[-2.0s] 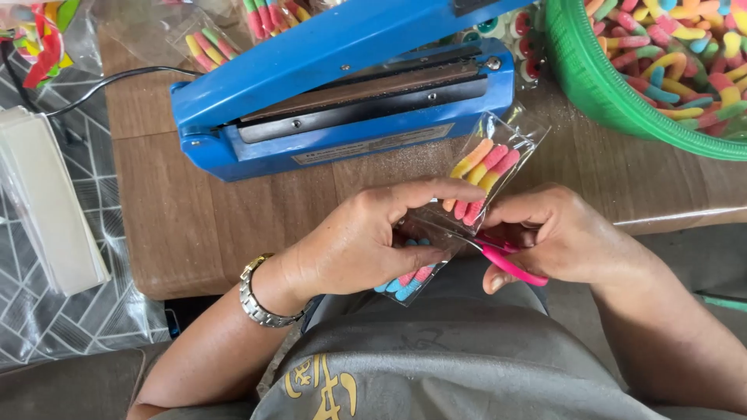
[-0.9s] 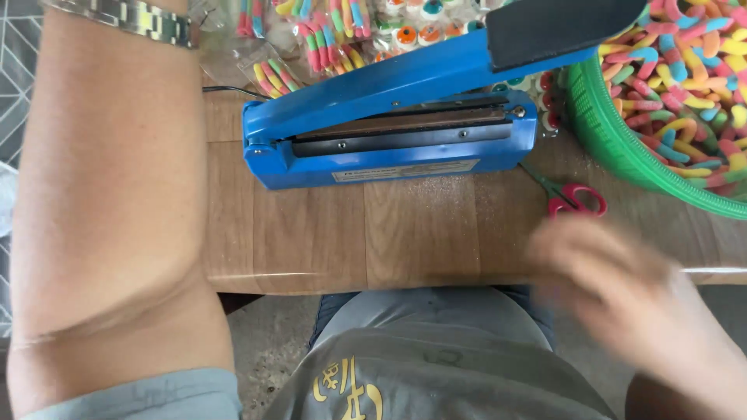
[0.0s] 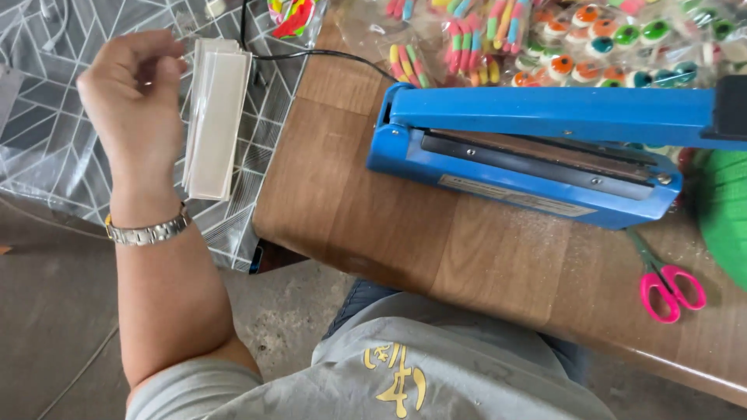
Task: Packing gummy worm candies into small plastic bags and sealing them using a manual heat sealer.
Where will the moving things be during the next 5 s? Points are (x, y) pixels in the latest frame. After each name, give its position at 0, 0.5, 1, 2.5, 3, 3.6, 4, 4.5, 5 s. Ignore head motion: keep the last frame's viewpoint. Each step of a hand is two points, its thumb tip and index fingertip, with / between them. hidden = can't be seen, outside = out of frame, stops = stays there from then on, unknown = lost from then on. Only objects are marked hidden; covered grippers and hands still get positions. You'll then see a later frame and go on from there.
small clear plastic bag: (217, 123) (219, 130) (217, 140) (498, 213) (498, 216) (595, 264) (613, 270) (586, 261) (570, 265)
left hand: (171, 69)/(178, 45) (212, 142)/(195, 136) (188, 93)/(196, 97) (463, 167)/(464, 151) (462, 168)/(455, 175) (588, 276)/(581, 278) (623, 264)/(627, 268) (603, 253)/(603, 255) (601, 252)/(601, 255)

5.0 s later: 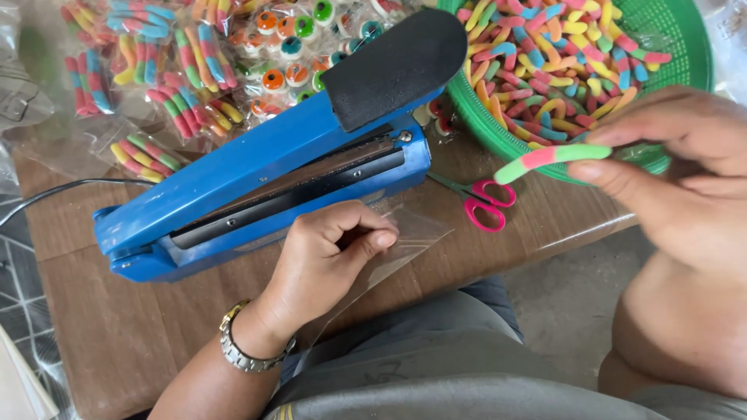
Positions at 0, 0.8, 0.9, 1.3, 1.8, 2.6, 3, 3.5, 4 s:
small clear plastic bag: (379, 257) (381, 249) (380, 248) (398, 244) stops
green and red gummy worm: (549, 156) (403, 217) (398, 223) (419, 235) (416, 225) (423, 232) (421, 231) (416, 231) (415, 224)
pink and blue gummy worm: hidden hidden hidden hidden hidden (433, 209) (425, 213) (403, 222) (403, 217)
left hand: (391, 232)/(393, 234) (389, 229)/(402, 207) (386, 223)/(399, 208) (418, 270)/(423, 214) (407, 261)/(409, 212) (411, 268)/(416, 217) (411, 265)/(418, 209) (412, 260)/(418, 227) (411, 258)/(406, 240)
right hand: (574, 164)/(600, 129) (422, 214)/(425, 199) (417, 223)/(423, 207) (432, 238)/(439, 220) (565, 25)/(575, 8) (462, 206)/(455, 192) (449, 218)/(448, 200) (431, 218)/(421, 209) (421, 233)/(422, 204)

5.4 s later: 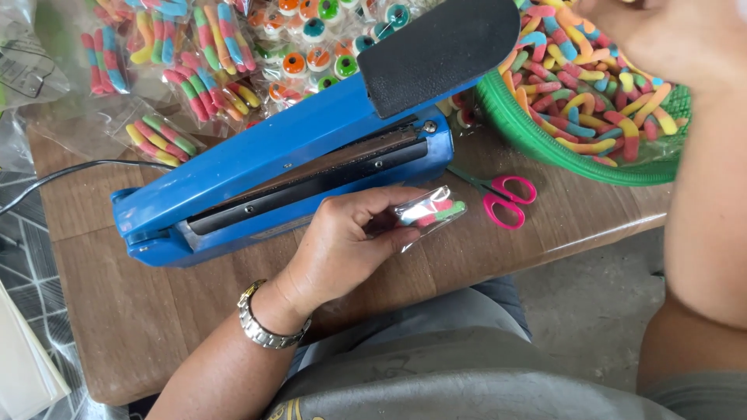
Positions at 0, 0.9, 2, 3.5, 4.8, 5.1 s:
small clear plastic bag: (420, 222) (428, 221) (414, 222) (416, 256) (427, 235) (419, 234)
green and red gummy worm: (439, 216) (445, 220) (436, 213) (425, 262) (436, 243) (435, 240)
pink and blue gummy worm: (427, 211) (435, 215) (423, 214) (412, 236) (427, 234) (427, 232)
pink and blue gummy worm: hidden (447, 194) (423, 199) (401, 235) (418, 226) (413, 228)
left hand: (420, 236)/(429, 194) (423, 244)/(432, 192) (421, 236)/(417, 216) (427, 256)/(415, 251) (430, 259)/(424, 240) (430, 244)/(431, 220)
right hand: outside/(589, 23) (466, 199)/(463, 179) (458, 203)/(447, 190) (411, 238)/(396, 211) (431, 224)/(443, 212) (420, 231)/(424, 223)

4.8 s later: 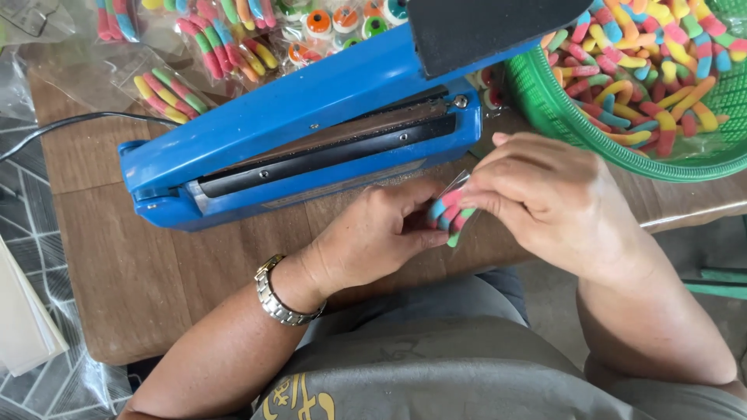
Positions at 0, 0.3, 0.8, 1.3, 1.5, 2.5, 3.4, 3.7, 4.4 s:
small clear plastic bag: (449, 216) (442, 214) (477, 188) (509, 199) (505, 215) (478, 182) (354, 168) stops
green and red gummy worm: (458, 225) (460, 222) (466, 214) (505, 215) (479, 234) (452, 245) (376, 186) (376, 173) (371, 174)
pink and blue gummy worm: (449, 215) (452, 212) (457, 206) (486, 209) hidden hidden (361, 187) (363, 181) (356, 180)
pink and blue gummy worm: (440, 207) (436, 207) (452, 196) (463, 206) (457, 229) (444, 220) (346, 189) (348, 183) (342, 180)
left hand: (448, 241)/(444, 222) (451, 226)/(456, 201) (440, 227)/(456, 171) (448, 237)/(457, 165) (455, 256)/(466, 186) (457, 248)/(451, 171) (375, 209)/(399, 239) (374, 206)/(397, 237) (368, 205)/(384, 237)
right hand: (457, 204)/(471, 193) (447, 210)/(451, 202) (486, 189)/(500, 183) (545, 221)/(568, 218) (549, 206)/(590, 177) (464, 218)/(467, 211) (381, 251)/(334, 144) (362, 235)/(353, 142) (363, 16)/outside

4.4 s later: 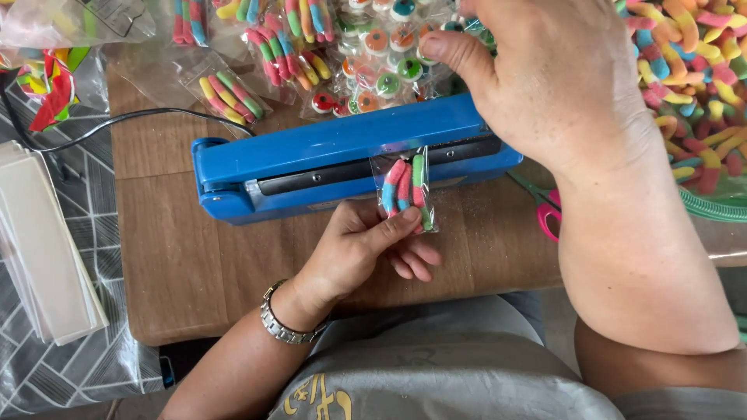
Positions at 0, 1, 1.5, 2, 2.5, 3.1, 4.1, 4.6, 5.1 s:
green and red gummy worm: (418, 183) (418, 190) (418, 189) (418, 188) (418, 188) (420, 196) (416, 195) (415, 200) (417, 187)
blue heat sealer: (356, 157) (354, 164) (356, 163) (354, 164) (356, 164) (361, 151) (356, 142) stops
left hand: (414, 212)/(425, 244) (432, 233)/(445, 231) (431, 235)/(445, 230) (429, 230)/(442, 234) (430, 231)/(445, 227) (429, 245)/(442, 228) (427, 248)/(424, 262) (425, 240)/(427, 255) (425, 230)/(429, 236)
right hand: (431, 38)/(473, 13) (429, 64)/(467, 83) (431, 63)/(470, 88) (431, 63)/(470, 84) (432, 63)/(475, 83) (458, 21)/(498, 75) (383, 258)/(403, 137) (374, 258)/(365, 140) (437, 126)/(444, 129)

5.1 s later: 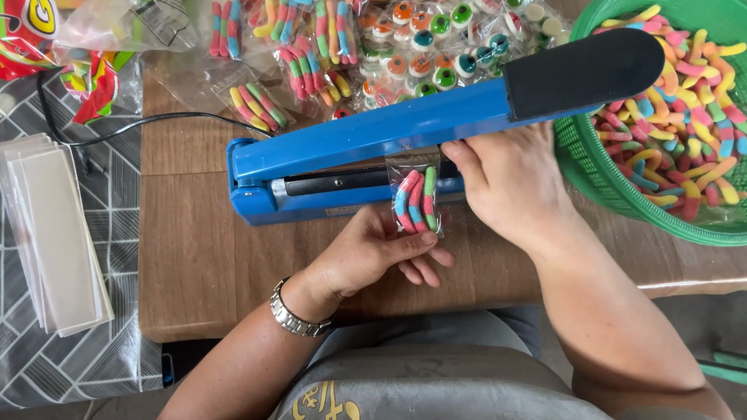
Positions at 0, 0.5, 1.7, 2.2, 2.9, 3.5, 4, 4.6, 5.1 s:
small clear plastic bag: (414, 184) (413, 180) (415, 196) (416, 199) (414, 196) (416, 198) (416, 199) (419, 198) (411, 193)
green and red gummy worm: (430, 198) (429, 192) (431, 215) (431, 217) (430, 215) (433, 221) (432, 221) (434, 217) (427, 212)
pink and blue gummy worm: (414, 204) (415, 198) (418, 218) (418, 218) (416, 218) (419, 224) (418, 224) (420, 220) (412, 214)
pink and blue gummy worm: (402, 201) (401, 197) (405, 213) (405, 214) (403, 215) (405, 221) (405, 221) (407, 217) (400, 212)
blue heat sealer: (379, 154) (379, 154) (378, 165) (377, 169) (372, 174) (375, 177) (376, 177) (377, 178) (390, 181)
left hand: (436, 238)/(439, 245) (431, 221)/(435, 243) (433, 243)/(431, 272) (433, 246)/(434, 268) (433, 239)/(446, 239) (438, 247)/(455, 232) (437, 247)/(454, 235) (438, 245)/(449, 245) (428, 240)/(440, 230)
right hand: (451, 144)/(456, 148) (441, 144)/(439, 137) (460, 58)/(495, 17) (459, 67)/(483, 50) (457, 90)/(485, 107) (466, 90)/(489, 108) (463, 92)/(487, 108) (466, 89)/(490, 107) (562, 113)/(589, 59)

